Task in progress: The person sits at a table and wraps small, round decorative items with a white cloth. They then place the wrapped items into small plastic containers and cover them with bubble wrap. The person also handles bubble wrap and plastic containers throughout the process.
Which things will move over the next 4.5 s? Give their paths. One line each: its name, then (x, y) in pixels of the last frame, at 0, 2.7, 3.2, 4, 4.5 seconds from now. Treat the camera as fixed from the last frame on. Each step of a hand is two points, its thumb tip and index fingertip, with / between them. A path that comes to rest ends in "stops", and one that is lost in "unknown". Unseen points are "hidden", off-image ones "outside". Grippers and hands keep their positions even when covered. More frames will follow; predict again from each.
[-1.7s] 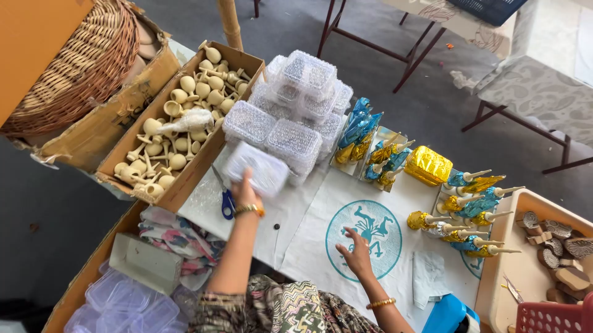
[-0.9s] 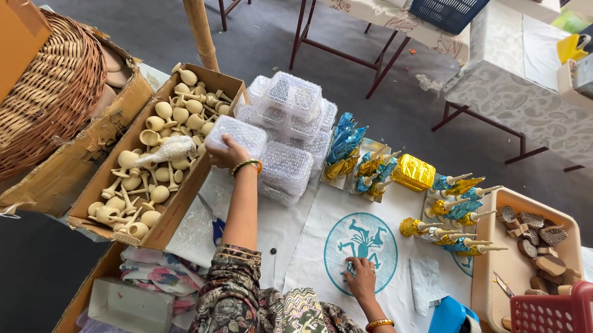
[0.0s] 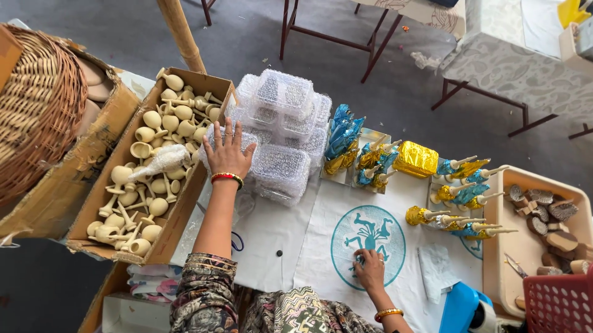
left hand: (254, 143)/(238, 120) outside outside (218, 274)/(216, 273) outside
right hand: (355, 263)/(357, 254) outside/(473, 331) outside/(441, 324) (376, 299)/(374, 274) (371, 283)/(369, 264)

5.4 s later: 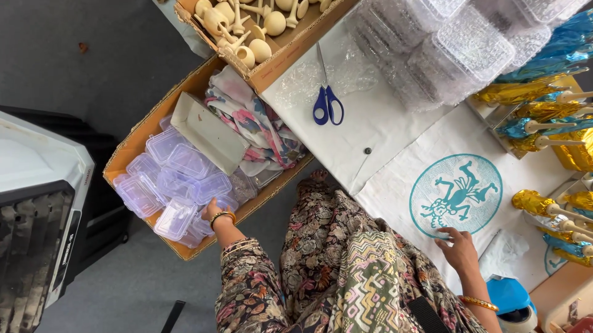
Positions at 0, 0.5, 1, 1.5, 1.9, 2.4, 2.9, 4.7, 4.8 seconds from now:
small clear plastic container: (217, 209) (218, 189) (247, 182) (246, 198) (378, 111) (365, 118) stops
left hand: (214, 198)/(205, 208) (215, 183)/(205, 187) (250, 194)/(235, 180) (237, 193)/(229, 195) (352, 124)/(343, 118) (357, 141)/(356, 148) (342, 146)/(339, 160) (359, 198)/(368, 163) (356, 200)/(361, 162)
right hand: (435, 239)/(439, 230) (439, 248)/(443, 244) (442, 252)/(446, 248) (436, 256)/(439, 253) (432, 258)/(435, 256) (434, 270)/(437, 266) (479, 281)/(486, 268) outside outside

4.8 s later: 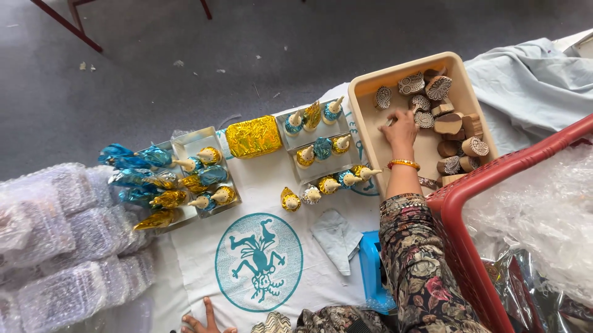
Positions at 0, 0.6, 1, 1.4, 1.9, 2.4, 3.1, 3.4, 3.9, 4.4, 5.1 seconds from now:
leaf-shaped carved wooden block: (393, 119) (378, 163) (239, 306) (235, 305) (246, 284) (246, 281) (246, 268) (245, 261) (239, 264) (241, 268) (244, 274)
round carved wooden block: hidden hidden (249, 308) (239, 311) (268, 283) (255, 292) (256, 272) (255, 267) (260, 265) (256, 277) (248, 299)
small pale blue-white cloth: (336, 238) (336, 238) (336, 238) (336, 238) (336, 238) (336, 238) (336, 238) (336, 238) (327, 245) (263, 270) (269, 299)
left hand: (238, 320)/(205, 296) outside/(201, 302) (221, 321)/(208, 295) (244, 314)/(236, 288) (249, 309)/(235, 277) (253, 303)/(236, 268) (238, 281)/(239, 262) (240, 275)/(249, 256) (240, 288)/(237, 271) (263, 276)/(256, 261) (251, 306)/(249, 293)
right hand: (379, 129)/(389, 119) (358, 152)/(371, 145) (235, 329)/(233, 306) (239, 332)/(228, 307) (265, 293)/(271, 271) (257, 304)/(250, 277) (258, 285)/(254, 263) (257, 280)/(256, 259) (317, 254)/(318, 233) (273, 277)/(268, 259) (269, 269)/(260, 268)

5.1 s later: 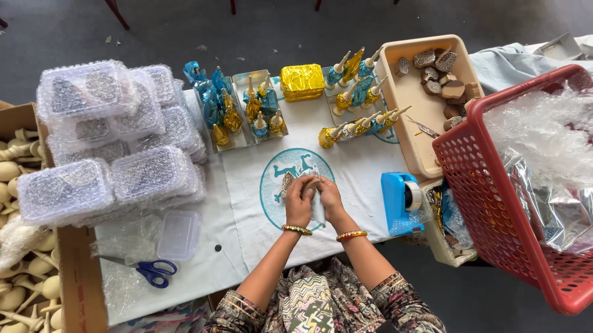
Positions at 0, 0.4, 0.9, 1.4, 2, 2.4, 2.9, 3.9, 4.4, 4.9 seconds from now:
round carved wooden block: (309, 186) (294, 182) (328, 196) (337, 204) (339, 202) (326, 198) (331, 198) (321, 193) (327, 214) (320, 215)
small pale blue-white cloth: (317, 199) (305, 190) (342, 193) (349, 193) (344, 185) (346, 189) (356, 200) (342, 204) (339, 207) (346, 234)
left hand: (312, 191)/(312, 178) (291, 181)/(287, 169) (338, 199)/(330, 184) (360, 220)/(349, 198) (353, 213)/(342, 192) (319, 196)/(322, 184) (341, 204)/(329, 194) (317, 196)/(319, 188) (315, 200)/(317, 193) (309, 207)/(305, 199)
right hand: (316, 178)/(308, 176) (307, 185)/(301, 181) (341, 186)/(334, 177) (345, 183)/(334, 189) (342, 179)/(333, 189) (350, 185)/(339, 179) (352, 190)/(336, 182) (341, 195)/(328, 192) (337, 201)/(325, 196) (329, 211)/(322, 213)

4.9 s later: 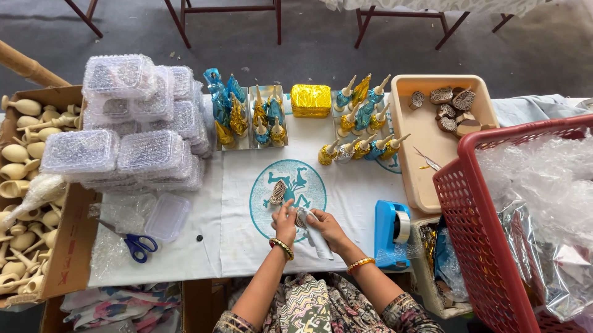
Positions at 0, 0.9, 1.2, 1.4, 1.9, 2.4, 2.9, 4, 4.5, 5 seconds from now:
leaf-shaped carved wooden block: (277, 192) (286, 197) (291, 199) (292, 196) (296, 186) (309, 204) (298, 202) (300, 204) (302, 198) (324, 219)
round carved wooden block: (301, 218) (307, 197) hidden hidden hidden hidden hidden hidden hidden hidden
small pale blue-white cloth: (317, 237) (317, 211) (296, 191) (289, 180) (300, 174) (305, 178) (308, 196) (308, 199) (321, 199) (331, 190)
left hand: (294, 209)/(293, 202) (284, 206)/(276, 187) (294, 200)/(286, 192) (288, 196)/(292, 187) (301, 190)/(293, 179) (298, 191)/(307, 192) (299, 200)/(301, 198) (296, 200)/(289, 196) (301, 200)/(289, 186) (323, 204)/(327, 199)
right hand: (308, 214)/(302, 215) (327, 227)/(316, 214) (303, 210)/(302, 192) (297, 201)/(293, 185) (311, 200)/(309, 184) (317, 185)/(308, 181) (308, 199)/(305, 190) (306, 203)/(306, 192) (323, 196)/(325, 191) (325, 188)/(324, 178)

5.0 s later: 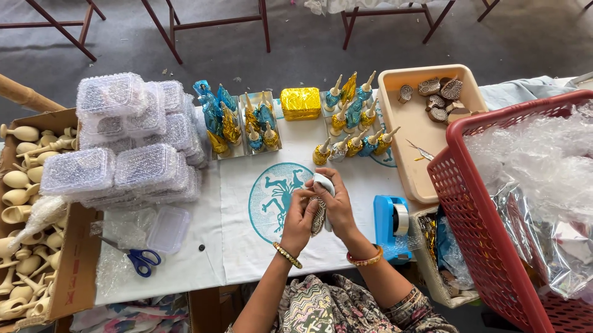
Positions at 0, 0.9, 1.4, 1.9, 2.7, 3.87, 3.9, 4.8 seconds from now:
leaf-shaped carved wooden block: (317, 215) (309, 213) (317, 205) (305, 206) (310, 207) hidden hidden (289, 197)
small pale blue-white cloth: (323, 186) (315, 198) (325, 186) (311, 194) (311, 184) (287, 195) (287, 194) (299, 192)
left hand: (318, 201)/(322, 196) (308, 203)/(300, 189) (318, 202)/(321, 195) (297, 198)/(301, 191) (316, 211)/(306, 191) (276, 199)/(278, 183) (277, 200)/(279, 184) (284, 205)/(291, 191)
right hand: (317, 185)/(316, 176) (304, 203)/(300, 191) (321, 183)/(311, 173) (301, 197)/(299, 172) (307, 194)/(301, 178) (288, 210)/(281, 191) (288, 209)/(279, 191) (297, 207)/(294, 180)

